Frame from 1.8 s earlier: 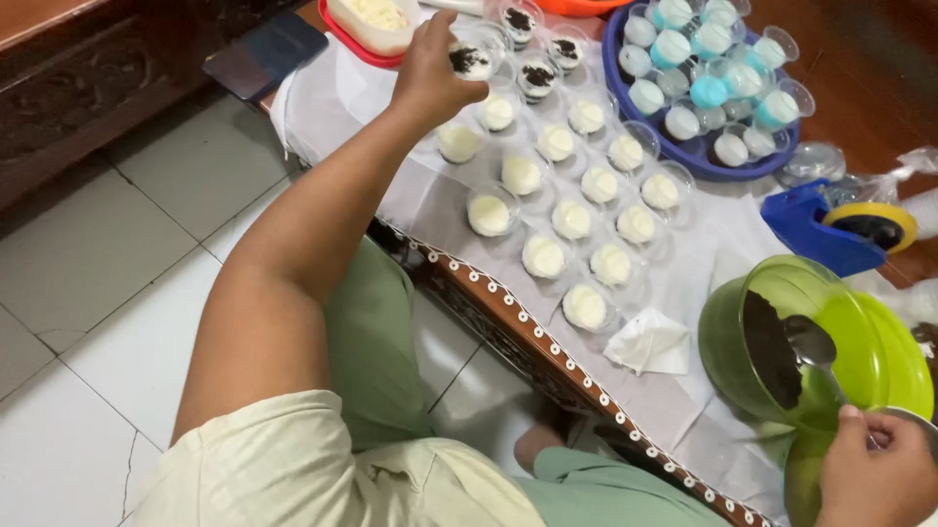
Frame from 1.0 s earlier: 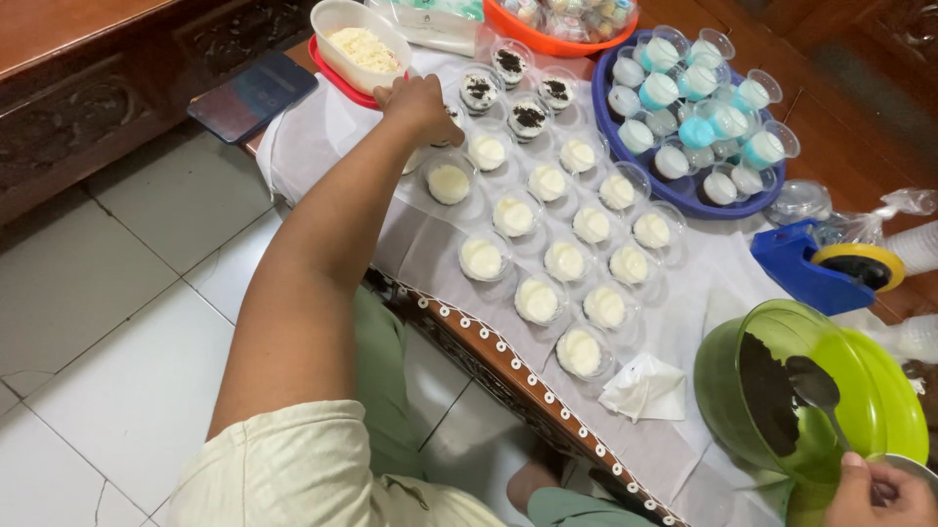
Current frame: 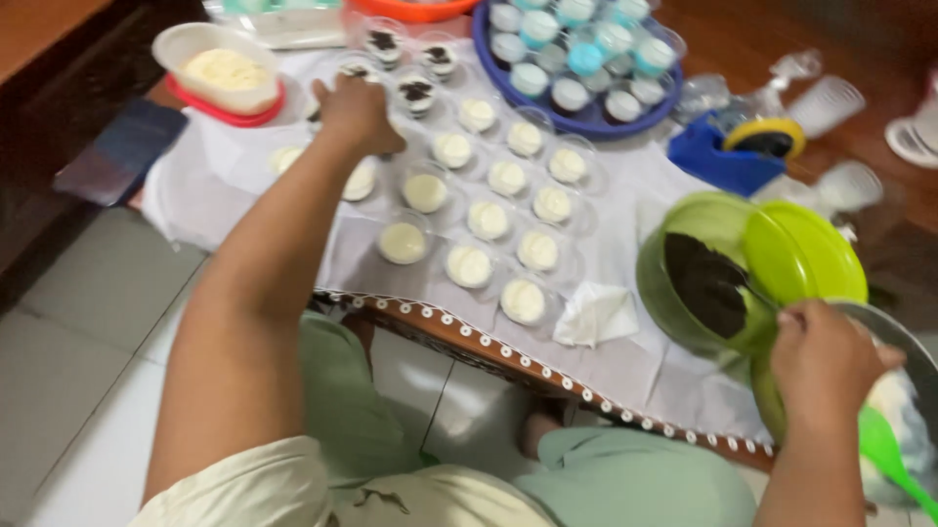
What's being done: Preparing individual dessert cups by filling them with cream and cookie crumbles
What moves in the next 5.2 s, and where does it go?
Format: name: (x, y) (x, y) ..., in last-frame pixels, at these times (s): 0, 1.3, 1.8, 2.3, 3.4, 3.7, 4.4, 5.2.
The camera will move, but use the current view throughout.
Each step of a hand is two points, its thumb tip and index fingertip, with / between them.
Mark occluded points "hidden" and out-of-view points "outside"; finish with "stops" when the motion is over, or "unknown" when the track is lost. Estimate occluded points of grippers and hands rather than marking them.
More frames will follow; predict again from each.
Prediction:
clear dessert cup with cream: (390, 136) (676, 249) (675, 246) (730, 257) (721, 270) (730, 286) (717, 271) (721, 265)
metal spoon: (765, 297) (727, 315) (755, 306) (807, 283) (837, 297) (779, 310) (758, 304) (762, 302)
left hand: (389, 146)/(372, 118) (672, 285)/(664, 210) (673, 283)/(666, 216) (721, 297)/(735, 229) (691, 317)/(728, 240) (695, 332)/(741, 256) (714, 316)/(703, 240) (692, 300)/(697, 206)
right hand: (793, 319)/(794, 325) (742, 321)/(736, 319) (780, 338)/(777, 330) (851, 323)/(847, 310) (876, 339)/(876, 327) (818, 341)/(816, 336) (793, 344)/(787, 335) (797, 343)/(789, 335)

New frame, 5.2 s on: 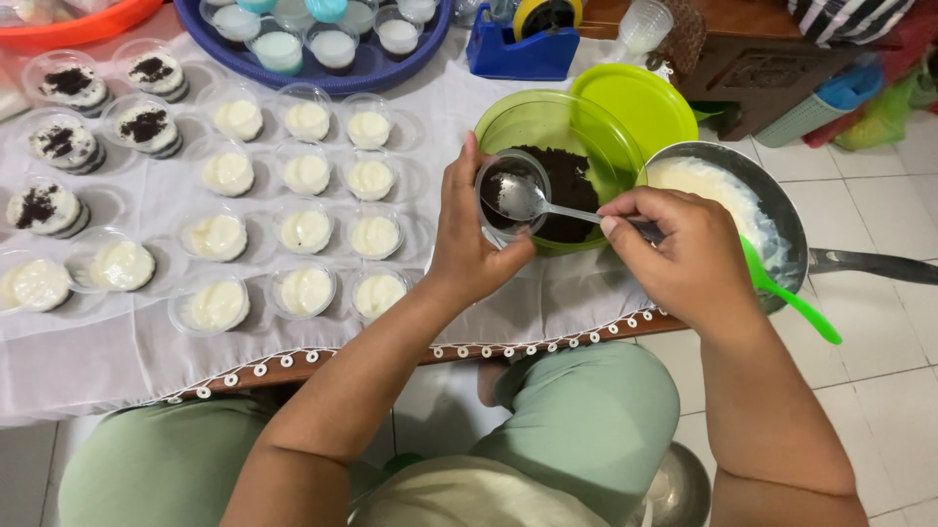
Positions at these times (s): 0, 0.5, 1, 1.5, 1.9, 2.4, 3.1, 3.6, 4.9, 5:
clear dessert cup with cream: (511, 190) (506, 192) (504, 199) (505, 196) (516, 202) (485, 185) (580, 243) (621, 276) (753, 246) (756, 247)
metal spoon: (563, 209) (557, 213) (556, 214) (575, 186) (568, 221) (617, 188) (615, 205) stops
green plastic ladle: (774, 287) (774, 287) (774, 287) (774, 287) (774, 287) (774, 287) (809, 265) (818, 288) (923, 268) (928, 274)
left hand: (521, 225)/(471, 134) (530, 223)/(465, 148) (537, 218)/(472, 163) (533, 227)/(490, 163) (542, 235)/(499, 165) (514, 220)/(457, 138) (588, 286)/(585, 201) (625, 320)/(628, 239) (765, 290)/(753, 216) (769, 290)/(759, 217)
right hand: (614, 229)/(605, 224) (606, 232)/(598, 230) (607, 234)/(602, 230) (631, 207)/(636, 213) (618, 239)/(615, 232) (644, 203)/(648, 200) (791, 282)/(793, 286) (807, 287)/(815, 298) (910, 298)/(920, 303) (899, 297)/(919, 304)

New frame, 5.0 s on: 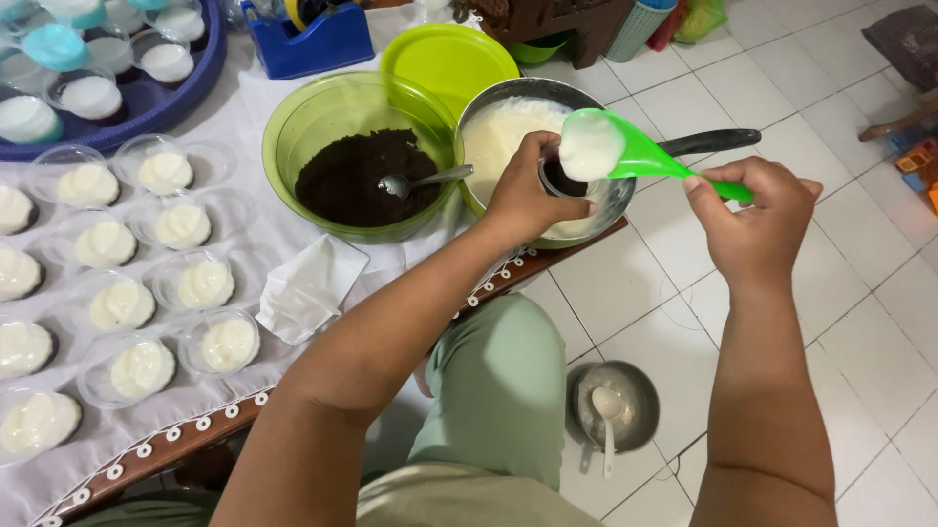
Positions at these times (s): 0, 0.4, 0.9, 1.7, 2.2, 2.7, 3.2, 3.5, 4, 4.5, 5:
clear dessert cup with cream: (564, 174) (556, 178) (555, 179) (547, 183) (555, 186) (541, 180) (438, 215) (317, 230) (261, 243) (282, 187) (292, 185)
metal spoon: (427, 179) (427, 179) (427, 179) (427, 179) (427, 179) (427, 179) (427, 179) (407, 181) (411, 165) (392, 126) (357, 151)
green plastic ladle: (652, 160) (641, 167) (632, 168) (628, 171) (633, 168) (629, 145) (554, 192) (513, 231) stops
left hand: (587, 212)/(559, 144) (580, 213)/(550, 144) (575, 208)/(539, 151) (565, 198)/(543, 155) (569, 224)/(542, 150) (563, 189)/(529, 151) (466, 265)/(425, 168) (361, 267)/(283, 191) (311, 271)/(231, 211) (325, 211)/(251, 152) (332, 207)/(266, 146)
right hand: (688, 181)/(703, 183) (681, 191)/(697, 187) (672, 194)/(688, 193) (665, 199)/(686, 207) (672, 204)/(694, 208) (669, 184)/(677, 197) (604, 191)/(613, 186) (430, 168)/(435, 154) (431, 154)/(439, 162) (441, 144)/(435, 139) (391, 167)/(398, 164)

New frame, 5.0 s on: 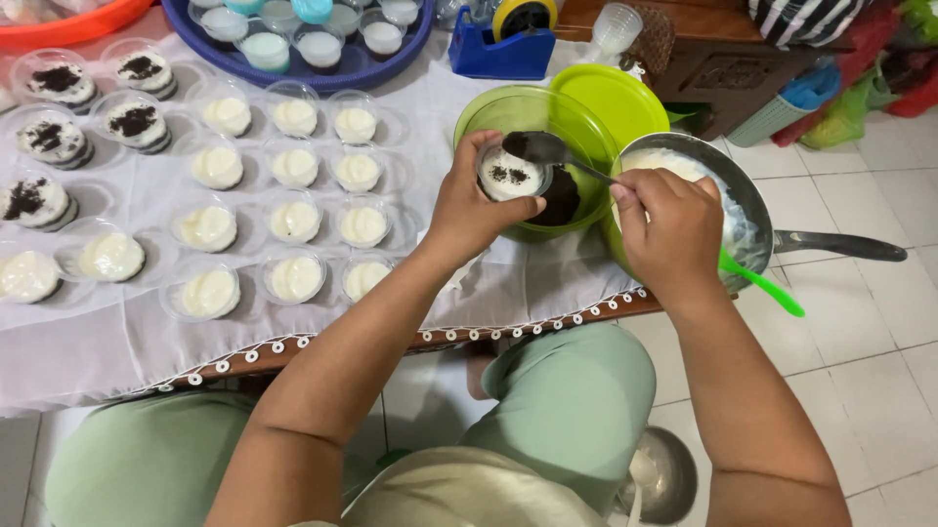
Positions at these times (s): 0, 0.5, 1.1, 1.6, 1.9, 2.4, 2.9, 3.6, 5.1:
clear dessert cup with cream: (511, 173) (474, 164) (464, 166) (470, 168) (461, 164) (489, 175) (492, 174) (493, 175) (142, 178)
metal spoon: (577, 162) (575, 179) (570, 172) (590, 152) (541, 201) (581, 163) (572, 168) (572, 168) (522, 207)
left hand: (543, 202)/(499, 134) (506, 190)/(457, 129) (494, 194)/(445, 133) (500, 194)/(453, 134) (493, 192)/(441, 133) (521, 206)/(477, 140) (520, 206)/(479, 141) (522, 206)/(480, 138) (184, 187)/(112, 167)
right hand: (611, 185)/(614, 184) (605, 191)/(603, 185) (604, 187)/(599, 173) (624, 173)/(622, 167) (564, 209)/(565, 206) (614, 180)/(612, 168) (607, 183)/(604, 178) (606, 189)/(604, 182) (534, 200)/(541, 190)

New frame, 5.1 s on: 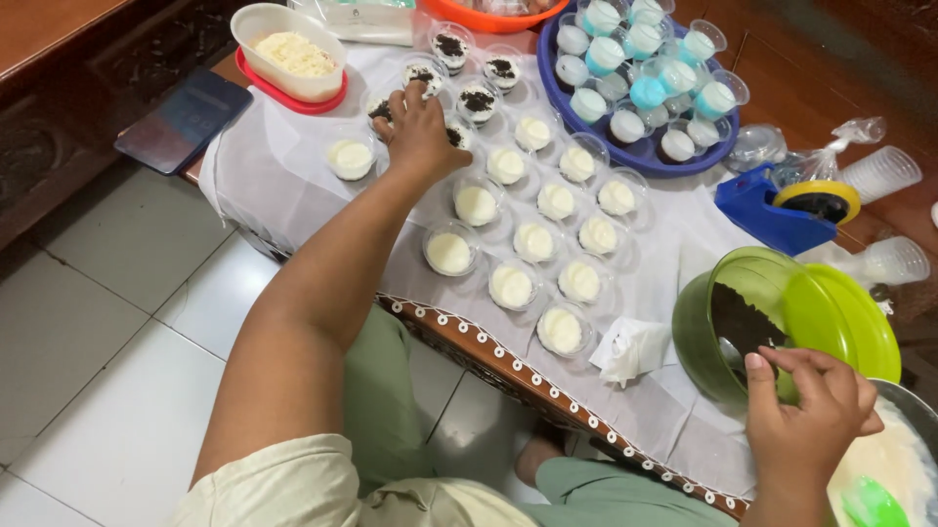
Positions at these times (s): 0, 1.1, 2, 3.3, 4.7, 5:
clear dessert cup with cream: (350, 157) (303, 138) (646, 277) (746, 310) (778, 308) (783, 323)
metal spoon: (737, 360) (753, 351) (753, 349) (852, 365) (887, 370) (908, 375)
left hand: (468, 160)/(437, 119) (360, 160)/(344, 124) (615, 314)/(656, 243) (728, 347)/(746, 269) (763, 332)/(772, 287) (749, 359)/(788, 290)
right hand: (751, 361)/(764, 357) (754, 363)/(769, 357) (786, 357)/(783, 377) (893, 408)/(889, 401) (924, 404)/(936, 419) outside

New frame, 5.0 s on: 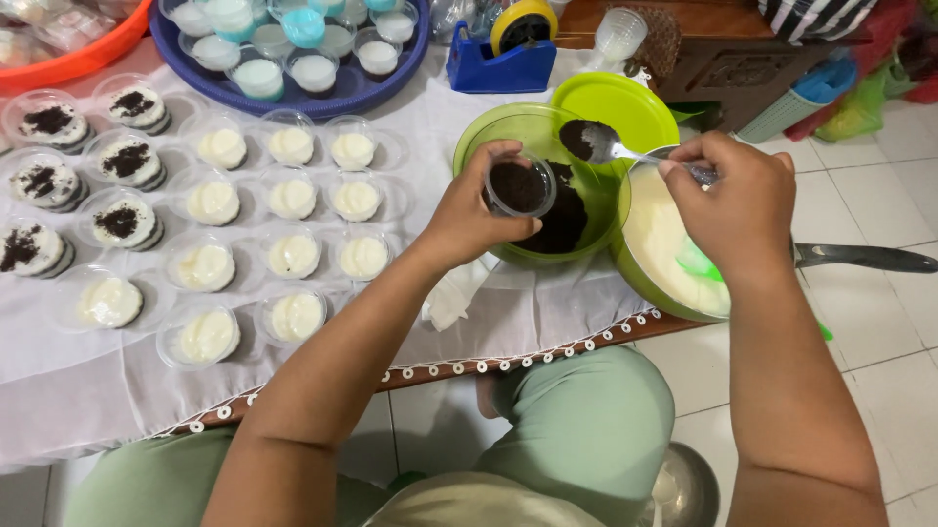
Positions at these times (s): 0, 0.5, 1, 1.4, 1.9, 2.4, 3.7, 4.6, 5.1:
clear dessert cup with cream: (519, 186) (532, 198) (521, 193) (521, 192) (516, 193) (509, 190) (525, 202) (639, 254) (654, 250)
metal spoon: (633, 154) (589, 205) (571, 204) (570, 201) (567, 203) (562, 201) (605, 227) (675, 181) (675, 181)
green plastic ladle: (708, 263) (708, 263) (708, 263) (708, 263) (708, 263) (708, 263) (708, 263) (786, 276) (791, 263)
left hand: (530, 228)/(516, 148) (541, 251)/(529, 148) (551, 231)/(503, 159) (538, 220)/(506, 157) (527, 221)/(495, 155) (530, 217)/(485, 156) (550, 244)/(512, 163) (644, 296)/(641, 208) (670, 289)/(655, 204)
right hand: (671, 169)/(678, 165) (625, 208)/(630, 208) (606, 213)/(608, 208) (608, 211)/(612, 206) (601, 213)/(602, 208) (599, 211)/(600, 206) (614, 222)/(621, 223) (831, 274)/(829, 276) (826, 298)/(824, 301)

